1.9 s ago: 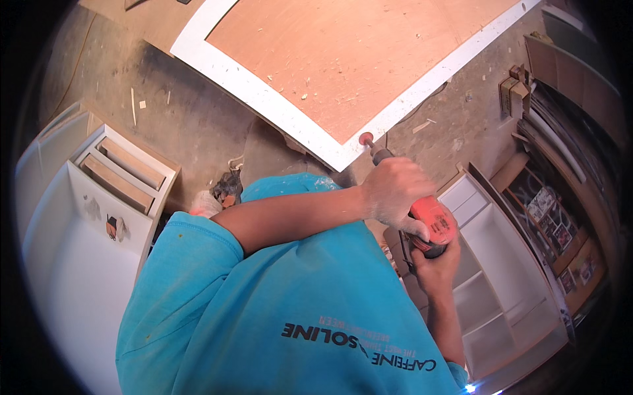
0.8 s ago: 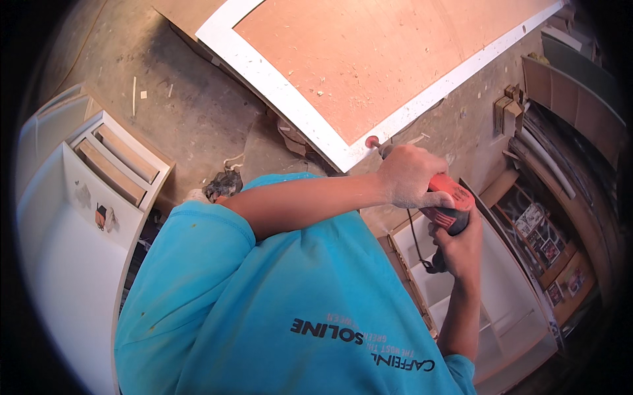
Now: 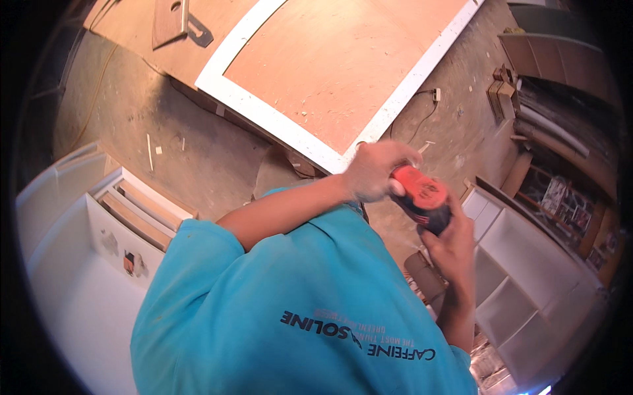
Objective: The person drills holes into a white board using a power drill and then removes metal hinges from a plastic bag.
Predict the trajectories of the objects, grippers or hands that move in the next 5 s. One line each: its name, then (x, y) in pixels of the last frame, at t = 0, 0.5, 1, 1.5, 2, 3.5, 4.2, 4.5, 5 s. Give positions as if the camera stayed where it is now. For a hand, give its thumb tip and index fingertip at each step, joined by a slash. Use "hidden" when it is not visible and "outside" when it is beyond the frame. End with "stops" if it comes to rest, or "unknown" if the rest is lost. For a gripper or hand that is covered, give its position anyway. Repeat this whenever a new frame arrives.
red corded power drill: (417, 193) (444, 211) (447, 207) (493, 178) (506, 146) (554, 3) hidden hidden hidden
left hand: (397, 189)/(406, 151) (346, 156)/(346, 149) (357, 168)/(350, 158) (410, 160)/(408, 149) (469, 71)/(464, 63) outside (495, 9)/(491, 13) (497, 30)/(496, 35) (475, 29)/(470, 35)
right hand: (426, 229)/(438, 184) (435, 240)/(451, 225) (445, 228)/(459, 208) (482, 187)/(490, 181) (498, 154)/(506, 151) (559, 11)/(558, 9) unknown

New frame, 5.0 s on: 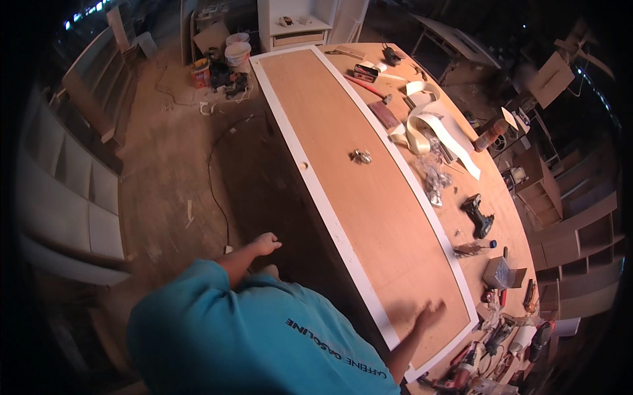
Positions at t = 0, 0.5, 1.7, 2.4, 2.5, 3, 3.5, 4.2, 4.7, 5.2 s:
white-framed wooden door panel: (356, 188) (356, 188) (328, 181) (333, 172) (337, 165) (308, 103) (292, 104) (299, 114) (318, 118) (321, 177)
metal cabinet hinge: (360, 157) (356, 155) (422, 157) stops
left hand: (281, 245)/(276, 242) (246, 218)/(245, 223) (289, 157)/(290, 170) (280, 152)/(286, 171) (273, 147)/(281, 165) (235, 105)/(258, 118) (231, 112)/(255, 112) (233, 123)/(257, 123) (240, 123)/(265, 128) (246, 135)/(261, 147)
right hand: (429, 302)/(441, 301) (358, 163)/(363, 155) (381, 154)/(396, 165) (382, 135)/(391, 135) (375, 129)/(386, 124) (226, 47)/(262, 19) (159, 53)/(173, 20) (207, 42)/(228, 16) (349, 60)/(362, 55) (354, 111)/(365, 125)

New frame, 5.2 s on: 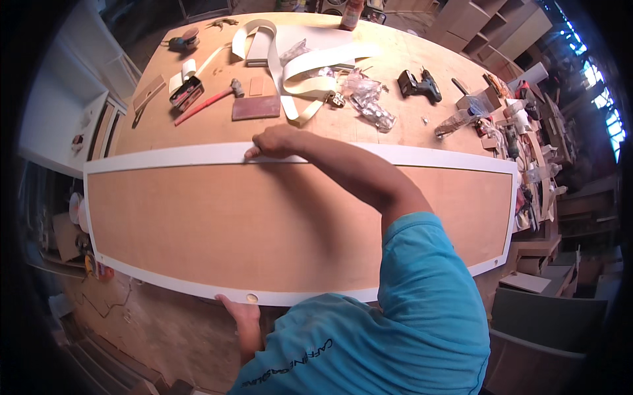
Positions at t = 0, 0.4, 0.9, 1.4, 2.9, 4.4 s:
white-framed wooden door panel: (292, 225) (260, 212) (254, 212) (248, 205) stops
metal cabinet hinge: (336, 100) (336, 100) (336, 100) (336, 100) (341, 103) (293, 197)
left hand: (214, 294)/(229, 276) (219, 281)/(232, 265) (231, 266)/(250, 269) (200, 278)/(216, 279) (184, 298)/(183, 297) (247, 229)/(255, 230)
right hand: (245, 156)/(263, 146) (255, 150)/(269, 144) (266, 145)/(280, 135) (286, 227)/(292, 209) (340, 107)/(352, 96) (265, 245)/(260, 233)

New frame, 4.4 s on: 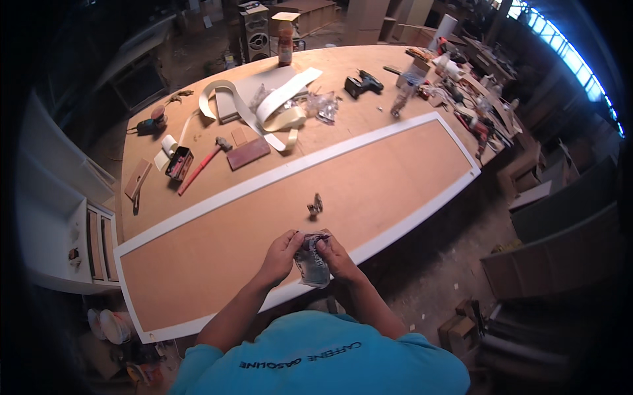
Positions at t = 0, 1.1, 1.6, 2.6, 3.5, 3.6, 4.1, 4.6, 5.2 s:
small plastic bag of hinges: (313, 261) (421, 268) (436, 278) (440, 277) (448, 276) (453, 279) (441, 284) (448, 284) (461, 276)
left hand: (302, 234)/(306, 236) (431, 240)/(422, 248) (446, 246)/(435, 253) (431, 285)/(429, 280) (453, 284)/(452, 273) (458, 285)/(455, 277) (449, 290)/(445, 287) (448, 294)/(443, 293) (459, 278)/(451, 276)
right hand: (323, 239)/(311, 237) (463, 259)/(459, 255) (449, 268)/(450, 259) (444, 281)/(447, 277) (447, 282)/(451, 273) (453, 284)/(456, 275) (456, 285)/(457, 276) (463, 282)/(458, 279) (458, 276)/(461, 267)

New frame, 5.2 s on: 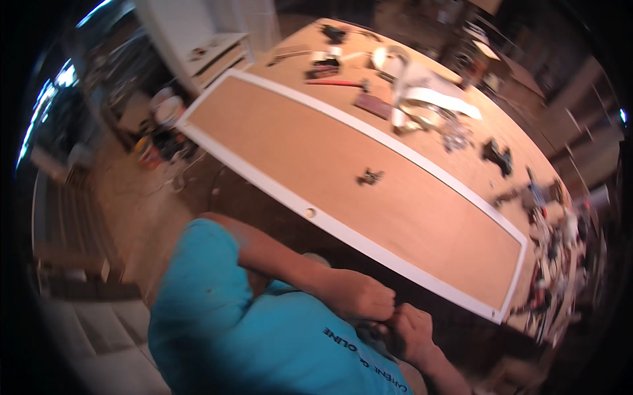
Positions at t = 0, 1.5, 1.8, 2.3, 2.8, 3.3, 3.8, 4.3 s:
small plastic bag of hinges: (378, 329) (467, 261) (470, 260) (482, 259) (487, 262) (487, 266) (477, 224) (470, 239)
left hand: (374, 326)/(373, 315) (454, 279)/(455, 271) (462, 284)/(460, 275) (470, 268)/(478, 250) (480, 286)/(480, 277) (488, 276)/(483, 271) (474, 219)/(467, 226) (466, 223)/(465, 222)
right hand: (377, 328)/(388, 323) (473, 276)/(472, 269) (477, 287)/(476, 280) (495, 261)/(490, 260) (495, 286)/(493, 282) (496, 280)/(499, 272) (475, 231)/(483, 226) (477, 230)/(477, 229)

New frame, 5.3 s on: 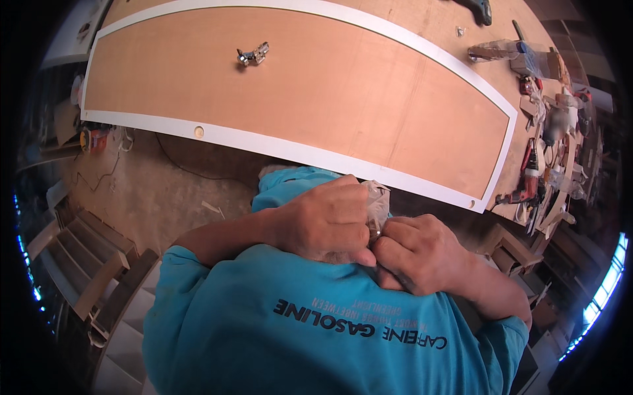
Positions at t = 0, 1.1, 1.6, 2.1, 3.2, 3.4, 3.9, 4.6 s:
small plastic bag of hinges: (376, 209) (361, 112) (358, 107) (398, 145) (424, 143) (411, 141) (409, 116) (411, 130)
left hand: (369, 265)/(343, 242) (335, 80)/(351, 80) (338, 84)/(353, 88) (413, 97)/(414, 109) (430, 136)/(434, 120) (410, 127)/(415, 110) (402, 108)/(413, 91) (396, 130)/(415, 102)
right hand: (376, 262)/(388, 254) (422, 140)/(427, 134) (382, 139)/(392, 128) (408, 142)/(410, 138) (438, 133)/(442, 131) (427, 129)/(433, 126) (421, 116)/(433, 102) (424, 129)/(426, 124)

